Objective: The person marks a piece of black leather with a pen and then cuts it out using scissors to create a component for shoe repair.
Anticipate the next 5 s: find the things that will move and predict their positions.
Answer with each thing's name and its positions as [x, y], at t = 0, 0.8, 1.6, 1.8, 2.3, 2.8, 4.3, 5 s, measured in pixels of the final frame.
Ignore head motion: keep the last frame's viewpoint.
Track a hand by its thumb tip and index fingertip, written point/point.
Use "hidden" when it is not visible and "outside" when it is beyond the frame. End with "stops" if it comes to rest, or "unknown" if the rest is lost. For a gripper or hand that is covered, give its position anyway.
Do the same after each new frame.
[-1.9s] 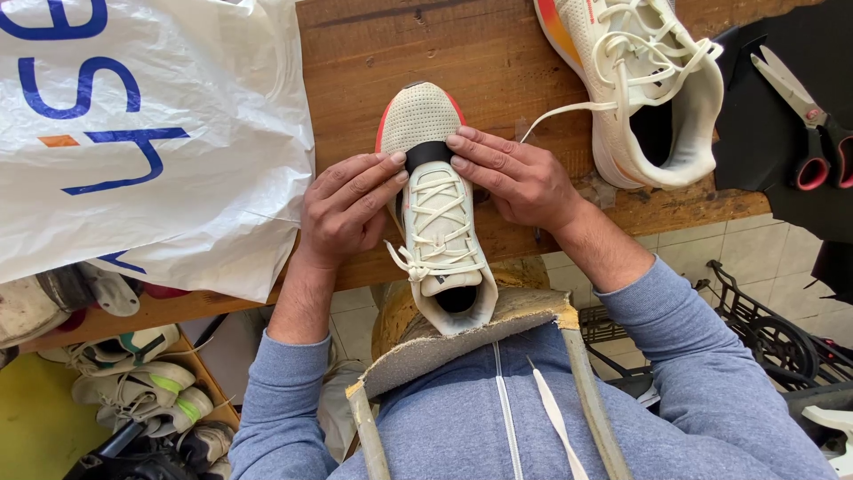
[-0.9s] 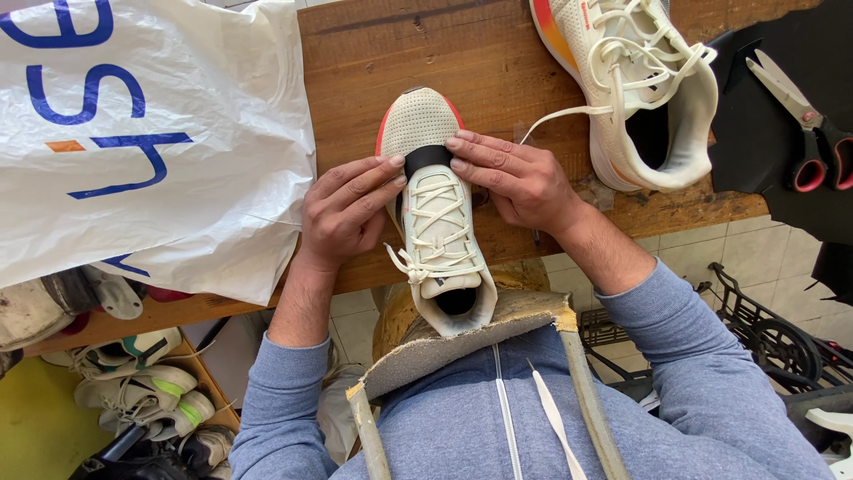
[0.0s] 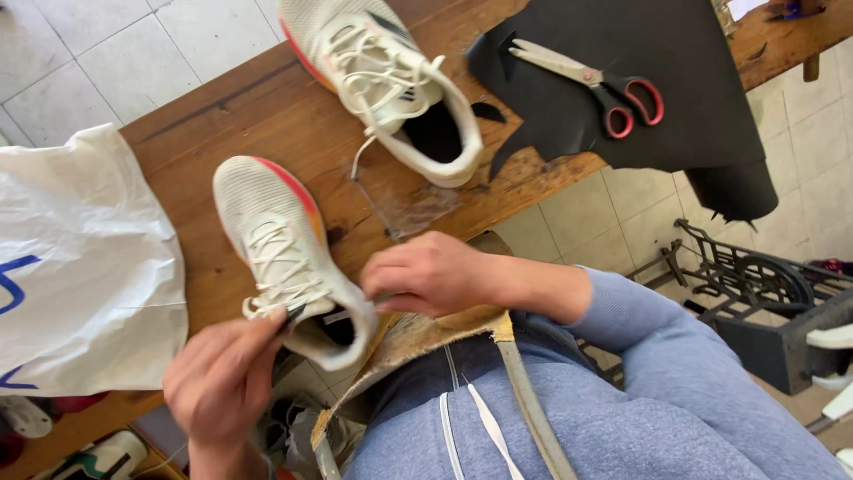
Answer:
small curved black leather patch: [293, 316] hidden [386, 253] [380, 256] hidden hidden [585, 114] [736, 130]
scissors with red and black handles: [593, 80] [593, 80] [585, 83] [668, 23] outside outside stops
clear ballpoint pen with blue tip: [376, 211] [376, 211] [376, 211] [367, 216] [392, 235] [506, 232] [623, 77] [784, 84]
left hand: [277, 327]/[278, 313] [535, 254]/[538, 246] [395, 237]/[383, 249] [385, 242]/[375, 251] [390, 253]/[400, 277] [493, 255]/[494, 258] [535, 189]/[532, 181] [508, 165]/[504, 161]
right hand: [376, 310]/[371, 297] [726, 72]/[753, 30] [591, 108]/[601, 73] [670, 64]/[679, 32] outside [639, 184]/[617, 162] [607, 105]/[606, 105] [747, 113]/[755, 123]

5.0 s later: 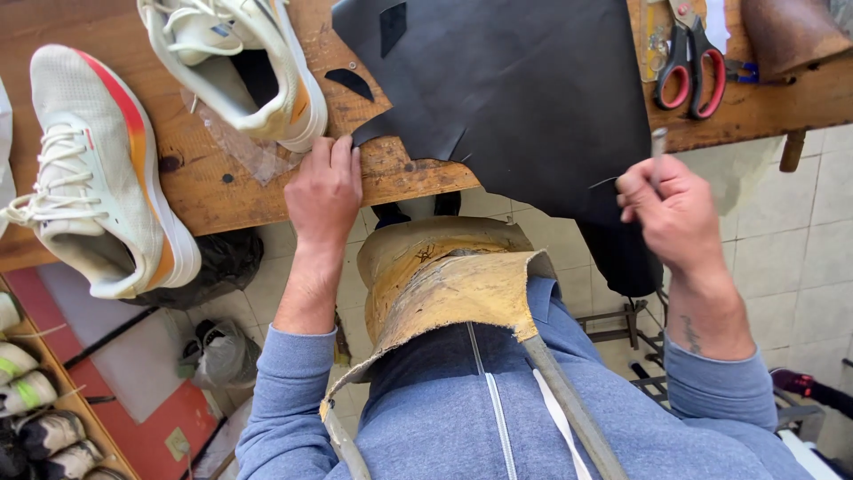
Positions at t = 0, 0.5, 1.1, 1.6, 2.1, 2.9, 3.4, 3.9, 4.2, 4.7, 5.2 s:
white sneaker with red-orange trim: [233, 53] [233, 53] [233, 53] [233, 53] [233, 53] [231, 45] [148, 23] [86, 28] stops
small curved black leather patch: [606, 191] hidden hidden hidden hidden [569, 197] [510, 194] [438, 180] [399, 163] [365, 166] [362, 190]
large black leather sheet: [513, 93] [539, 101] [552, 111] [592, 87] [558, 82] [451, 125] stops
clear ballpoint pen with blue tip: [657, 153] [695, 207] [736, 140] [769, 86] [749, 36] [601, 191] [535, 183] [484, 168] [440, 151] [405, 148] [399, 176]
left hand: [354, 147]/[345, 141] [387, 104]/[382, 63] [384, 34]/[370, 31] [375, 118]/[369, 124] [350, 160]/[331, 169] [292, 139]/[256, 97] [144, 131]/[129, 74] [316, 144]/[324, 144] [293, 130]/[297, 142] [346, 162]/[353, 163] [359, 186]/[369, 189]
right hand: [622, 175]/[627, 189] [665, 231]/[677, 243] [679, 217]/[692, 229] [768, 105]/[806, 115] [775, 77]/[759, 81] [583, 184]/[599, 188] [522, 186]/[531, 184] [458, 180]/[459, 173] [417, 165]/[418, 158] [382, 168]/[381, 165] [360, 189]/[357, 173]

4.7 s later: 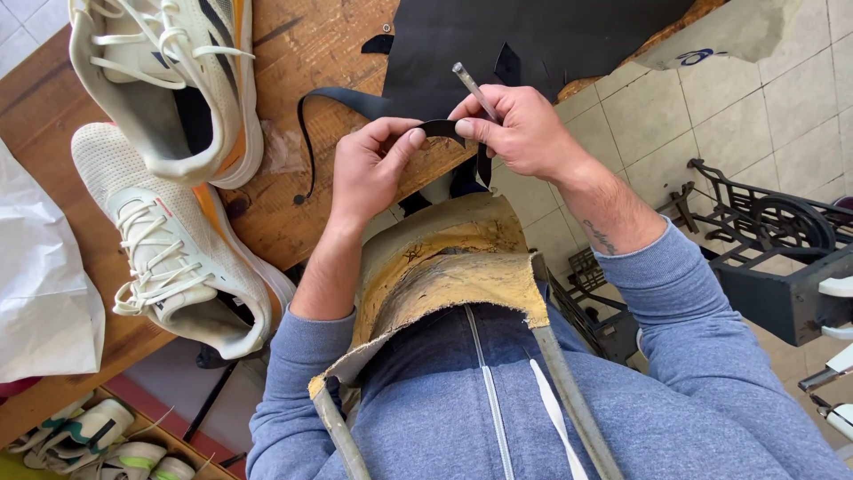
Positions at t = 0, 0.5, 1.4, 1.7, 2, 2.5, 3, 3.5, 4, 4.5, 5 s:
small curved black leather patch: [440, 128] [450, 153] [424, 111] [419, 115] [417, 113] [420, 106] [415, 104] [405, 104] [404, 108] [407, 97] [405, 96]
clear ballpoint pen with blue tip: [476, 92] [492, 119] [440, 93] [435, 100] [430, 99] [589, 108] [550, 41] [451, 2] outside [464, 5] [465, 7]
left hand: [420, 132]/[425, 131] [440, 153]/[448, 153] [413, 180]/[414, 171] [418, 166]/[425, 147] [421, 162]/[425, 133] [416, 163]/[424, 141] [462, 142]/[442, 107] [448, 139]/[434, 107] [414, 167]/[400, 146] [434, 131]/[423, 105] [441, 134]/[424, 101]
right hand: [456, 125]/[452, 122] [451, 152]/[442, 136] [438, 96]/[448, 95] [432, 96]/[446, 99] [429, 94]/[446, 95] [542, 108]/[532, 103] [497, 70]/[486, 62] [413, 51]/[411, 49] [426, 49]/[424, 38] [425, 58]/[425, 53] [427, 63]/[427, 58]

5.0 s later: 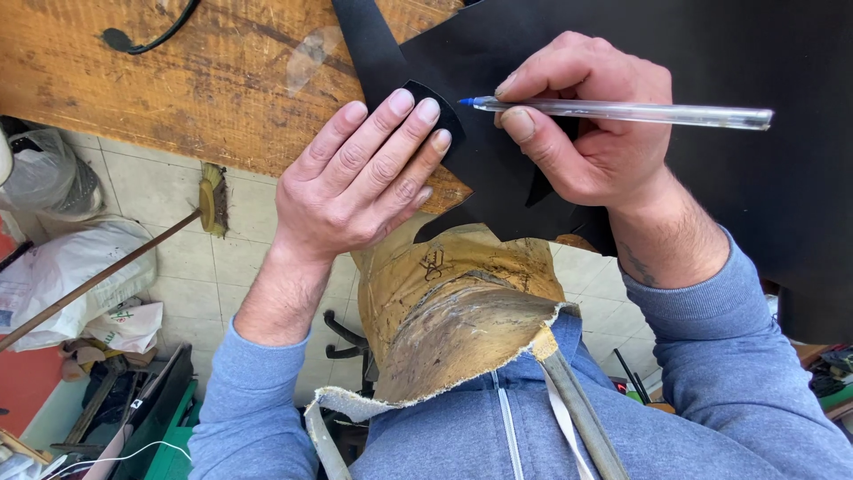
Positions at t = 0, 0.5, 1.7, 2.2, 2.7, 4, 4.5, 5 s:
small curved black leather patch: [435, 109] [429, 106] [443, 107] [435, 91] [419, 79] [442, 88] [438, 88] [426, 76]
clear ballpoint pen with blue tip: [616, 111] [614, 109] [636, 97] [593, 101] [568, 102] [623, 64] [612, 87] [584, 102]
left hand: [429, 200]/[448, 131] [417, 176]/[447, 134] [459, 140]/[451, 119] [460, 139]/[452, 112] [454, 136]/[450, 108] [457, 125]/[452, 108] [455, 134]/[450, 109] [454, 135]/[449, 106]
right hand: [503, 108]/[508, 95] [503, 106]/[508, 93] [524, 95]/[526, 88] [478, 95]/[482, 86] [463, 87]/[467, 82] [495, 63]/[497, 62] [481, 74]/[486, 79] [467, 84]/[476, 87]

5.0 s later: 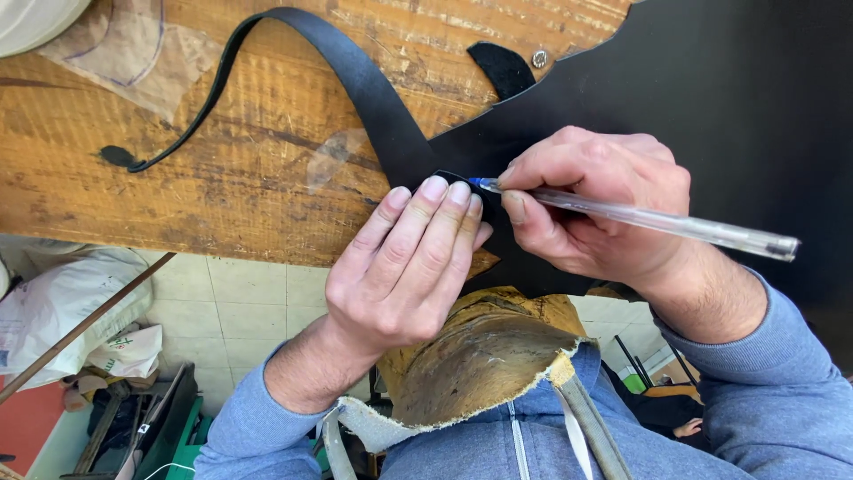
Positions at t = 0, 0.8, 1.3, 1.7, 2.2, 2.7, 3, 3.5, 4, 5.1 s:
small curved black leather patch: [456, 183] [451, 177] [447, 176] [443, 175] [441, 174] [439, 174] [439, 175] [442, 174] [451, 175] [455, 177]
clear ballpoint pen with blue tip: [633, 216] [601, 248] [589, 254] [577, 254] [563, 259] [566, 259] [566, 256] [574, 257] [581, 264] [585, 282]
left hand: [485, 232]/[479, 204] [484, 227]/[477, 200] [478, 223]/[474, 200] [460, 234]/[472, 204] [460, 237]/[470, 203] [460, 236]/[470, 200] [458, 240]/[468, 202] [462, 232]/[470, 197] [469, 225]/[476, 198] [480, 219]/[480, 200]
right hand: [502, 192]/[509, 188] [495, 206]/[498, 187] [492, 208]/[492, 188] [482, 204]/[483, 186] [475, 211]/[477, 190] [481, 207]/[482, 189] [477, 207]/[481, 190] [485, 210]/[488, 191] [493, 214]/[495, 196] [508, 225]/[511, 212]

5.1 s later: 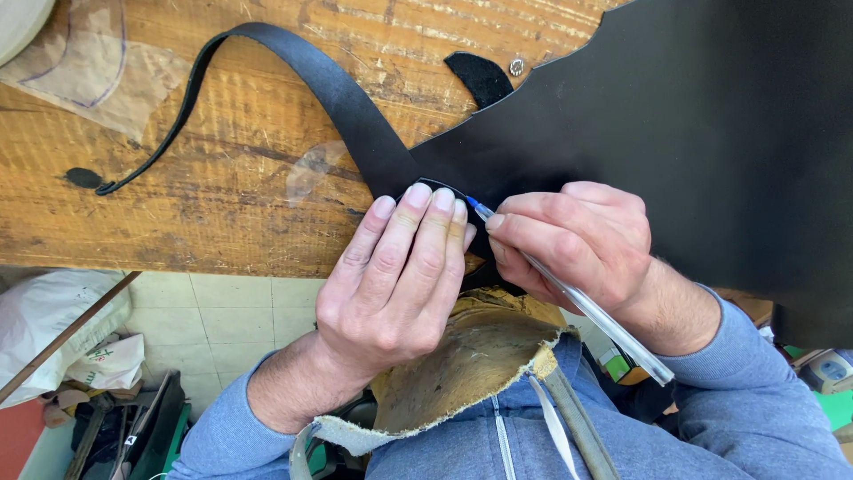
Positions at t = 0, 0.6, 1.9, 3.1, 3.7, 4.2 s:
small curved black leather patch: [439, 189] [441, 190] [440, 189] [450, 195] [491, 250] [497, 256]
clear ballpoint pen with blue tip: [570, 289] [579, 299] [577, 292] [561, 290] [555, 336] [543, 323]
left hand: [466, 230]/[465, 211] [471, 231]/[465, 206] [471, 230]/[466, 208] [466, 227]/[467, 208] [471, 277]/[482, 234] [454, 297]/[505, 259]
right hand: [493, 234]/[496, 222] [506, 245]/[509, 237] [502, 241]/[502, 228] [545, 273]/[505, 246] [568, 324]/[517, 280] [551, 317]/[511, 283]

